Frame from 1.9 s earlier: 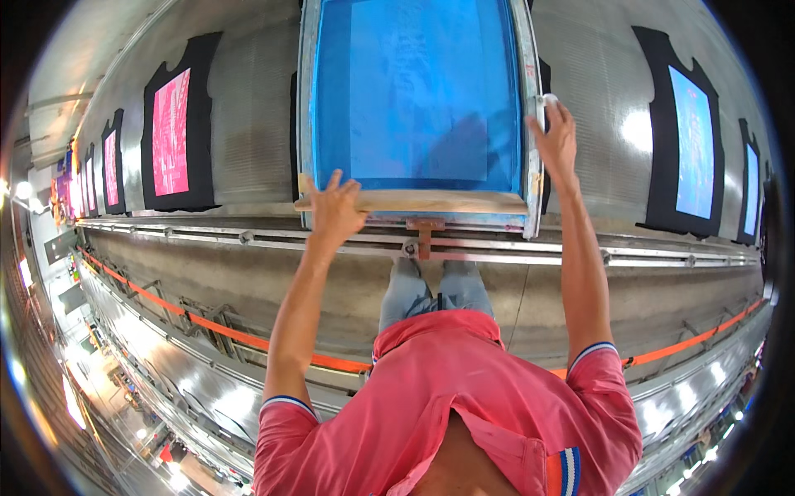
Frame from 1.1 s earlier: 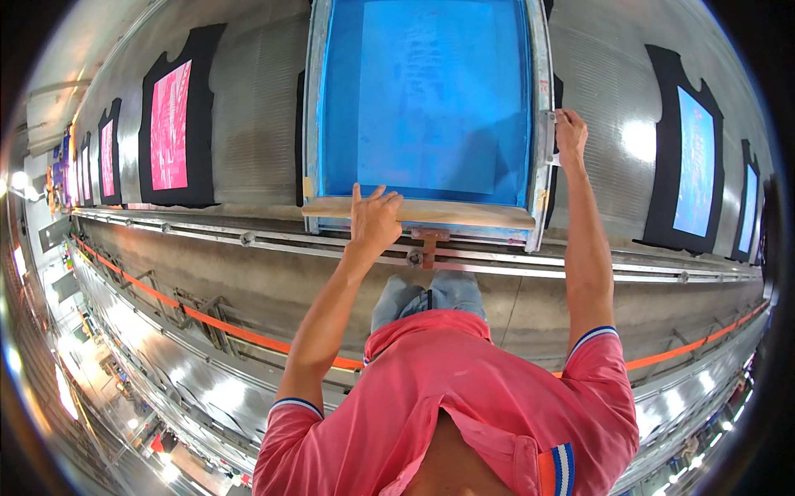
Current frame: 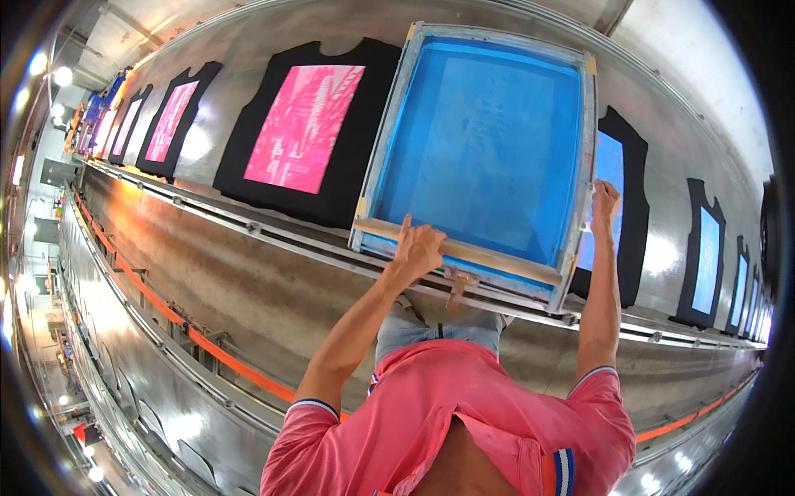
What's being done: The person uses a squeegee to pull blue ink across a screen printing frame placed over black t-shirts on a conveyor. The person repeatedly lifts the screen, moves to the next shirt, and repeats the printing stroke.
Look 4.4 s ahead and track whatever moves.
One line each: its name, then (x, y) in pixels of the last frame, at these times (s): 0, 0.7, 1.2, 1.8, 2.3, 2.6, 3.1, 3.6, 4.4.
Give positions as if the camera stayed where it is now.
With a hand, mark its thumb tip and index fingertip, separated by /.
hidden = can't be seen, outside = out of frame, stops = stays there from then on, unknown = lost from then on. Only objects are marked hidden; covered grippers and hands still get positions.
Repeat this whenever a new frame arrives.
blue mesh printing screen with metal frame: (484, 151) (341, 121) (339, 129) (340, 131) (330, 136) stops
wooden squeegee: (460, 252) (295, 211) (297, 212) (311, 204) (337, 99) (355, 63) (331, 118) (293, 215) (343, 94)
left hand: (434, 252)/(439, 244) (274, 208)/(278, 199) (270, 207)/(282, 197) (287, 198)/(291, 197) (325, 92)/(327, 90) (308, 60)/(317, 59) (282, 113)/(294, 106) (249, 202)/(258, 191) (295, 88)/(304, 87)
right hand: (598, 181)/(593, 182) (412, 141)/(413, 147) (414, 144)/(417, 147) (421, 149)/(427, 153) (380, 105)/(387, 102) (402, 61)/(403, 61) (378, 117)/(376, 114) (337, 227)/(335, 220) (390, 92)/(392, 96)

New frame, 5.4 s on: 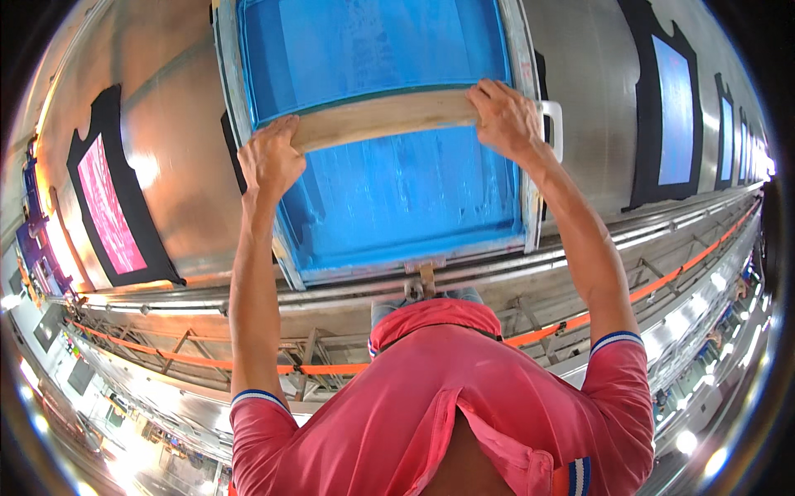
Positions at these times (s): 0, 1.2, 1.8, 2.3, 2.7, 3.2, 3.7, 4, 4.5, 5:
blue mesh printing screen with metal frame: (383, 112) (386, 83) (387, 84) (385, 89) (384, 98) (549, 72) (635, 197) (625, 228) (623, 255) (615, 227)
wooden squeegee: (386, 118) (412, 242) (409, 240) (410, 241) (411, 269) (604, 189) (603, 176) (602, 177) (637, 220) (619, 221)
left hand: (285, 143)/(293, 117) (379, 254)/(383, 232) (379, 249)/(383, 228) (384, 248)/(389, 225) (396, 279)/(397, 257) (590, 237)/(567, 188) (599, 206)/(584, 180) (607, 195)/(589, 172) (639, 241)/(627, 188) (618, 239)/(603, 185)
right hand: (483, 105)/(478, 98) (537, 89)/(538, 83) (540, 83)/(539, 85) (537, 81)/(535, 83) (544, 79)/(542, 80) (680, 162)/(675, 160) (668, 290)/(665, 289) (641, 318)/(635, 317) (624, 331)/(620, 336) (629, 302)/(625, 303)

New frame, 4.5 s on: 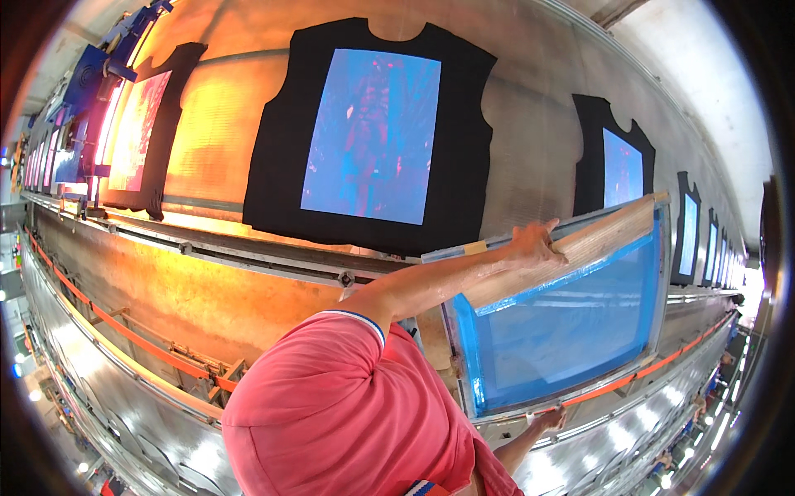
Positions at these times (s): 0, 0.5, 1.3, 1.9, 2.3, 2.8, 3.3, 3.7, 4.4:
blue mesh printing screen with metal frame: (559, 317) (550, 291) (326, 219) (149, 305) (124, 297) (80, 257) (73, 227) (68, 241) (76, 237)
wooden squeegee: (562, 254) (539, 245) (214, 308) (161, 410) (134, 392) (82, 345) (64, 302) (63, 306) (65, 295)
left hand: (562, 267)/(553, 232) (537, 257)/(525, 216) (215, 322)/(225, 309) (159, 420)/(160, 404) (131, 395)/(136, 386) (81, 344)/(85, 336) (61, 312)/(66, 303) (62, 313)/(66, 303) (63, 302)/(66, 295)
right hand: (562, 406)/(558, 411) (569, 377)/(565, 378) (484, 242)/(496, 230) (147, 258)/(150, 244) (102, 253)/(102, 240) (57, 227)/(61, 218) (51, 212)/(55, 202) (48, 205)/(51, 199) (61, 205)/(64, 199)

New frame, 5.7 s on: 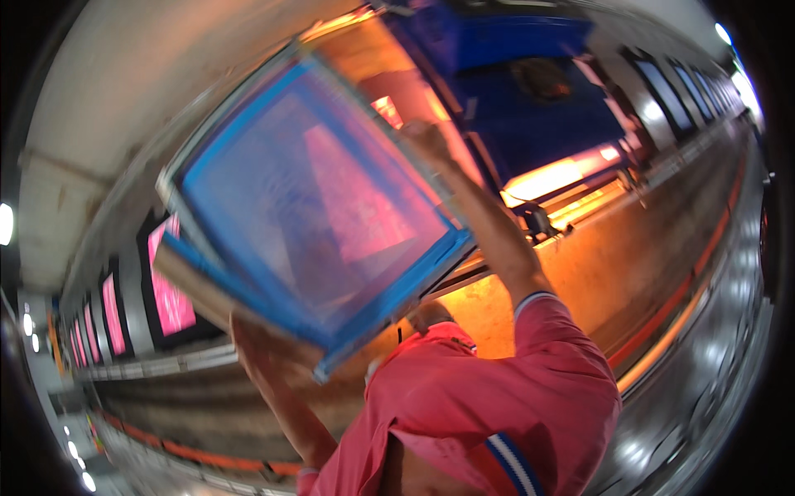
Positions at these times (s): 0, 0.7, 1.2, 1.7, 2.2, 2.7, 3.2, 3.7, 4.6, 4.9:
blue mesh printing screen with metal frame: (317, 208) (358, 200) (349, 204) (349, 209) (343, 206) stops
wooden squeegee: (234, 310) (276, 249) (337, 221) (373, 272) (345, 223) (312, 138) (326, 167) (363, 256) (335, 190) (313, 140)
left hand: (240, 329)/(239, 312) (268, 252)/(278, 255) (322, 263)/(320, 255) (354, 277)/(359, 274) (326, 230)/(332, 224) (280, 154)/(280, 150) (281, 190)/(287, 183) (313, 281)/(319, 270) (289, 214)/(294, 210) (271, 164)/(275, 160)
right hand: (401, 136)/(404, 135) (443, 147)/(450, 149) (434, 155)/(437, 156) (433, 160)/(433, 162) (387, 151)/(392, 155) (362, 111)/(356, 110) (375, 140)/(369, 141) (418, 229)/(412, 227) (384, 164)/(382, 165) (360, 116)/(356, 118)

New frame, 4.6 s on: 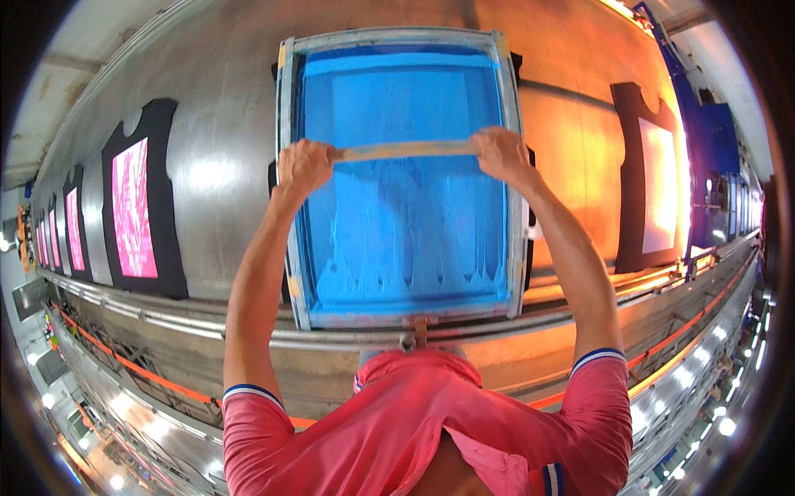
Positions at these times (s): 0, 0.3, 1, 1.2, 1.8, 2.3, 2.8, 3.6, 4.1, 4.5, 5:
blue mesh printing screen with metal frame: (404, 171) (404, 171) (404, 171) (404, 171) (404, 171) (401, 169) (402, 168) (296, 176) (199, 179) (175, 183) (165, 191)
wooden squeegee: (405, 150) (397, 60) (401, 160) (404, 223) (407, 300) (403, 296) (406, 294) (298, 301) (209, 285) (176, 285) (164, 281)
left hand: (323, 157)/(331, 152) (318, 70)/(325, 64) (315, 169)/(328, 154) (319, 228)/(332, 212) (330, 304)/(338, 289) (371, 304)/(374, 286) (378, 299)/(382, 284) (264, 302)/(270, 291) (188, 290)/(188, 281) (155, 287)/(161, 282) (150, 281)/(155, 274)
right hand: (485, 148)/(481, 146) (478, 61)/(469, 60) (484, 159)/(478, 155) (484, 221)/(480, 216) (461, 307)/(465, 285) (518, 172)/(522, 166) (524, 167)/(526, 170) (430, 161)/(446, 162) (245, 169)/(265, 168) (206, 192)/(218, 190) (205, 191)/(211, 189)

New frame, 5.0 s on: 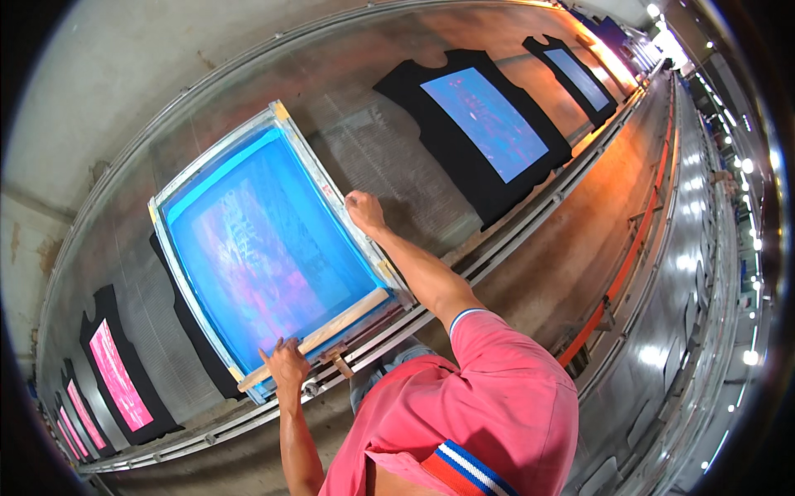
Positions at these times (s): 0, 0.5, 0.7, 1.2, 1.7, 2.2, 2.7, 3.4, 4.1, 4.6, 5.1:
wooden squeegee: (316, 339) (307, 343) (305, 346) (306, 342) (305, 339) (293, 323) (215, 191) (237, 230) (306, 347) (282, 311) (219, 189)
left hand: (294, 351)/(297, 341) (285, 359)/(289, 348) (286, 358)/(290, 348) (294, 356)/(291, 342) (291, 346)/(293, 344) (277, 337)/(279, 331) (197, 211)/(195, 205) (198, 263)/(204, 253) (265, 373)/(267, 360) (240, 339)/(244, 328) (185, 222)/(187, 216)
right hand: (348, 199)/(348, 200) (337, 206)/(335, 204) (338, 202)/(338, 202) (340, 197)/(340, 196) (348, 200)/(347, 200) (328, 199)/(335, 193) (265, 160)/(261, 155) (284, 194)/(281, 194) (359, 312)/(353, 311) (335, 279)/(324, 276) (265, 156)/(259, 159)

